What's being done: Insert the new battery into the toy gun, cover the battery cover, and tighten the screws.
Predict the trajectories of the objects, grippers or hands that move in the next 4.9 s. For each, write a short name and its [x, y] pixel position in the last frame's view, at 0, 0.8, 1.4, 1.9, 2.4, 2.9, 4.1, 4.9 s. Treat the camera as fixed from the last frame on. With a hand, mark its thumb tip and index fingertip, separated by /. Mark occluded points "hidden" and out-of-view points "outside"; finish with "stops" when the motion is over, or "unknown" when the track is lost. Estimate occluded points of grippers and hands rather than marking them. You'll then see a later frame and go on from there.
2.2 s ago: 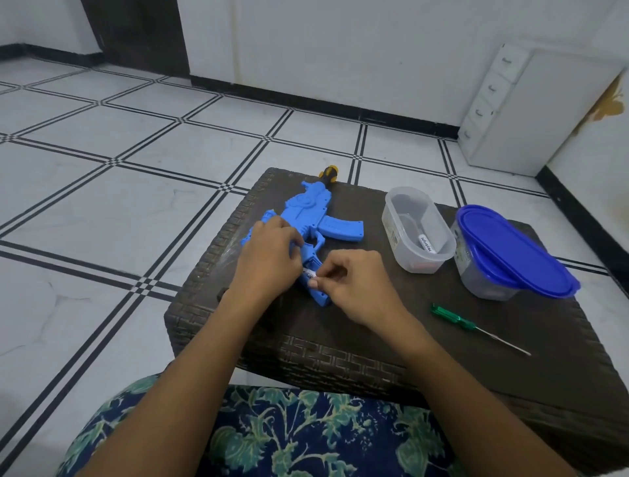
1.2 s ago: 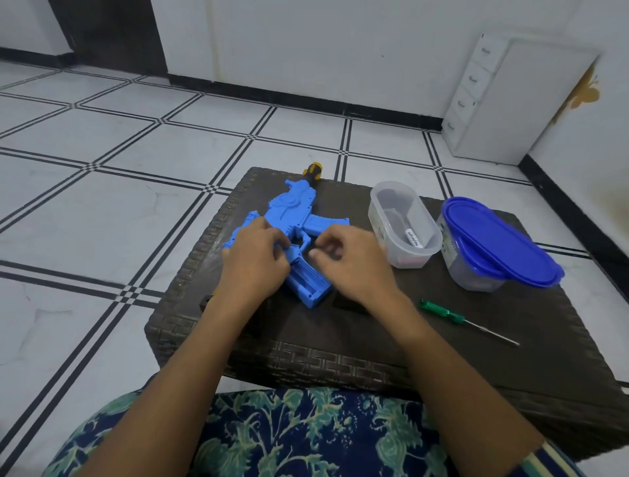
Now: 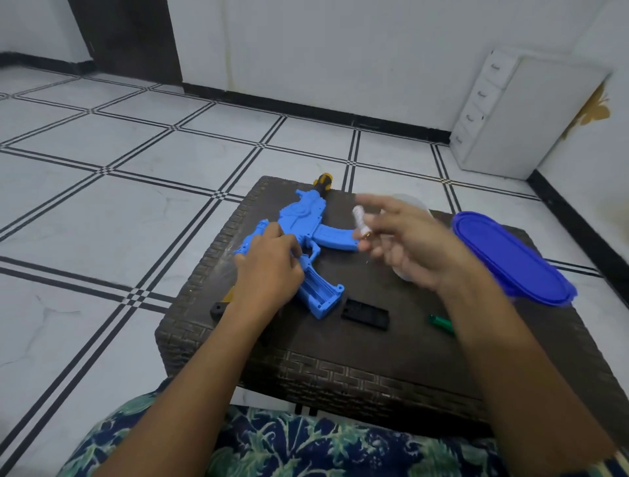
white battery: [361, 221] [338, 260] [332, 274] [311, 283] [311, 284] [317, 287] stops
left hand: [291, 255]/[300, 256] [339, 258]/[337, 257] [291, 246]/[303, 243] [289, 248]/[302, 244] [289, 251]/[304, 247] [294, 254]/[308, 249] [295, 253]/[314, 251] [322, 268]/[326, 266]
right hand: [363, 223]/[354, 206] [343, 255]/[340, 243] [330, 273]/[341, 269] [317, 288]/[327, 293] [322, 285]/[324, 270] [405, 234]/[400, 232] [418, 252]/[409, 254] [341, 266]/[346, 270]

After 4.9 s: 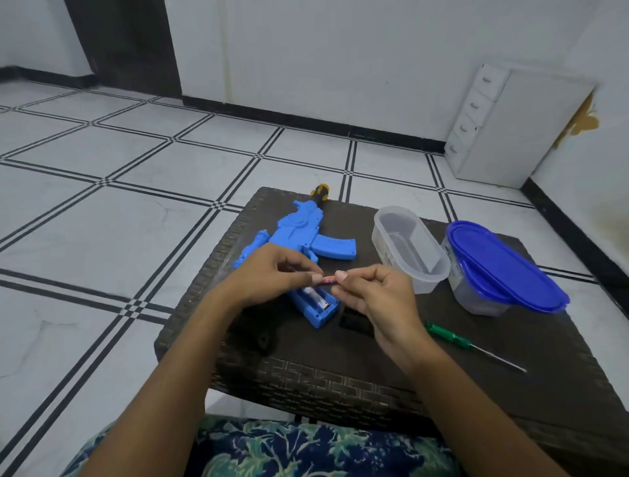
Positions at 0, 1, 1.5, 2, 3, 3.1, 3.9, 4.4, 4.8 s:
red battery: [329, 279] [316, 286] [315, 295] [314, 304] [307, 298] [306, 297] [310, 301] [309, 293] [316, 276]
left hand: [319, 278]/[323, 276] [293, 261]/[300, 257] [296, 266]/[302, 261] [294, 266]/[301, 260] stops
right hand: [338, 275]/[343, 279] [321, 288]/[332, 276] [304, 281]/[303, 276] [288, 316]/[298, 294] [312, 314]/[313, 304] [308, 308]/[313, 296] [316, 312]/[320, 293] [310, 286]/[306, 290] [320, 275]/[334, 279]

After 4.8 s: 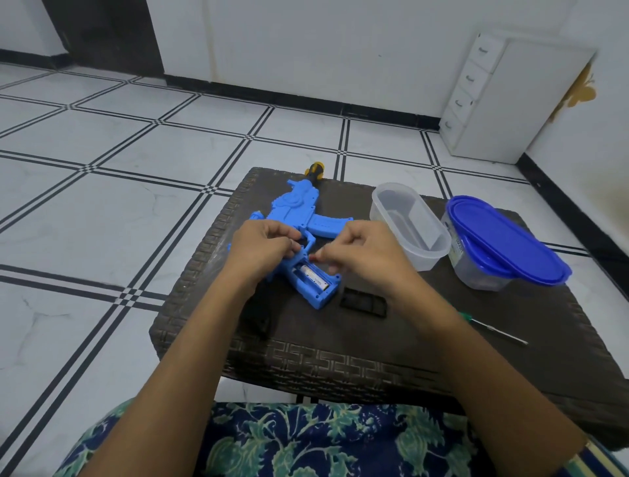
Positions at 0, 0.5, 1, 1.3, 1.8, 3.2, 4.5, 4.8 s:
red battery: [314, 257] [327, 240] [313, 276] [313, 280] [312, 288] [307, 281] stops
blue oval container lid: [509, 240] [509, 240] [509, 240] [509, 240] [509, 240] [523, 242] [434, 212] [427, 216]
left hand: [288, 247]/[299, 239] [288, 248]/[300, 239] [290, 246]/[300, 239] [288, 248]/[299, 240] [286, 248]/[296, 241] [408, 254]/[421, 241] [413, 217]/[408, 230] [413, 220]/[404, 240]
right hand: [319, 255]/[334, 258] [327, 241]/[320, 225] [305, 268]/[303, 256] [300, 274]/[296, 264] [290, 302]/[299, 286] [467, 258]/[510, 218] [453, 217]/[447, 238] [449, 221]/[449, 235]

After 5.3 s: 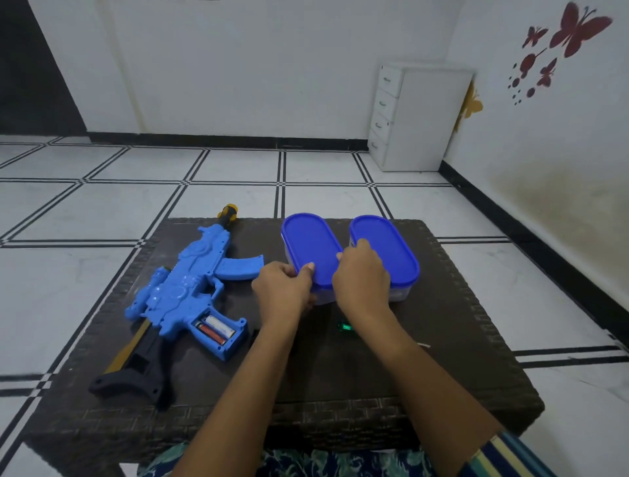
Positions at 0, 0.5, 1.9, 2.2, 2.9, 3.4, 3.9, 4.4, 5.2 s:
black battery cover: [282, 346] [282, 346] [282, 346] [282, 346] [270, 299] [236, 308] [230, 340] [225, 339] [219, 331]
left hand: [310, 262]/[304, 278] [310, 255]/[296, 223] [296, 232]/[306, 219] [292, 256]/[301, 249] [275, 309]/[280, 273] [232, 293]/[218, 290] [208, 324]/[194, 308] [226, 331]/[203, 298] [235, 339]/[201, 299]
right hand: [344, 256]/[345, 262] [315, 259]/[315, 227] [297, 282]/[309, 249] [311, 283]/[316, 243] [294, 286]/[294, 255] [225, 322]/[239, 296] [234, 352]/[241, 319] [229, 359]/[225, 323] [245, 332]/[225, 317]

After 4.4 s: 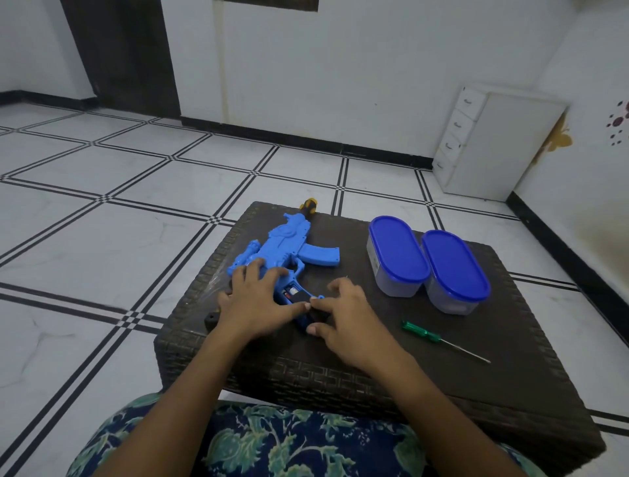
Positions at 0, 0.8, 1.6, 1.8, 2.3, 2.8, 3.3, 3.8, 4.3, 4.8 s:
green-handled screwdriver: [438, 339] [438, 339] [438, 339] [438, 339] [438, 339] [438, 339] [438, 339] [438, 339] [438, 339] [388, 307]
tiny metal screw: hidden hidden hidden hidden hidden [348, 286] [311, 302] [311, 307] [314, 309] hidden
left hand: [308, 300]/[289, 269] [314, 308]/[287, 270] [294, 283]/[284, 273] [296, 281]/[285, 272] [297, 281]/[285, 272] [297, 281]/[284, 272] [295, 280]/[281, 273] [295, 279]/[282, 272] [296, 280]/[283, 273] [298, 286]/[284, 273]
right hand: [309, 324]/[307, 294] [322, 305]/[306, 289] [358, 287]/[355, 279] [354, 287]/[352, 283] [347, 275]/[347, 272] [350, 285]/[352, 282] [310, 298]/[307, 300] [310, 305]/[309, 303] [356, 291]/[356, 290] [386, 310]/[384, 300]

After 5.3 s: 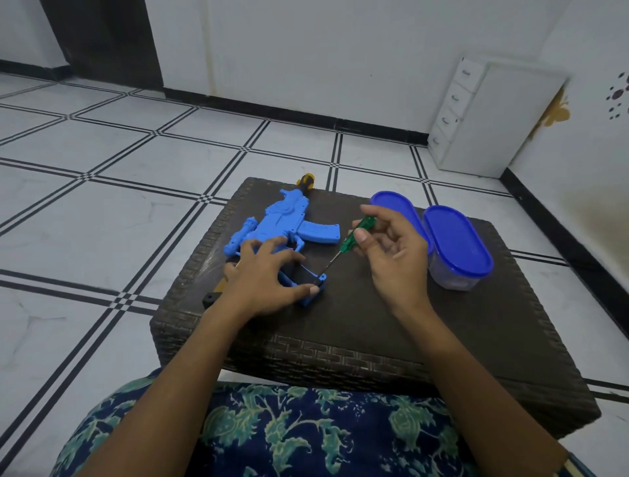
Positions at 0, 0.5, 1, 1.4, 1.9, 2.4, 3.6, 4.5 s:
green-handled screwdriver: [343, 249] [349, 249] [346, 251] [349, 255] [346, 252] [351, 256] [352, 255] [377, 244]
left hand: [318, 288]/[306, 261] [318, 288]/[307, 264] [319, 287]/[307, 263] [319, 288]/[307, 264] [319, 287]/[307, 263] [318, 285]/[306, 261] [320, 288]/[308, 263] [312, 305]/[308, 263]
right hand: [358, 232]/[362, 207] [358, 232]/[366, 209] [350, 233]/[359, 214] [351, 250]/[344, 213] [355, 243]/[348, 211] [343, 247]/[344, 210] [338, 255]/[344, 212] [362, 230]/[384, 228]

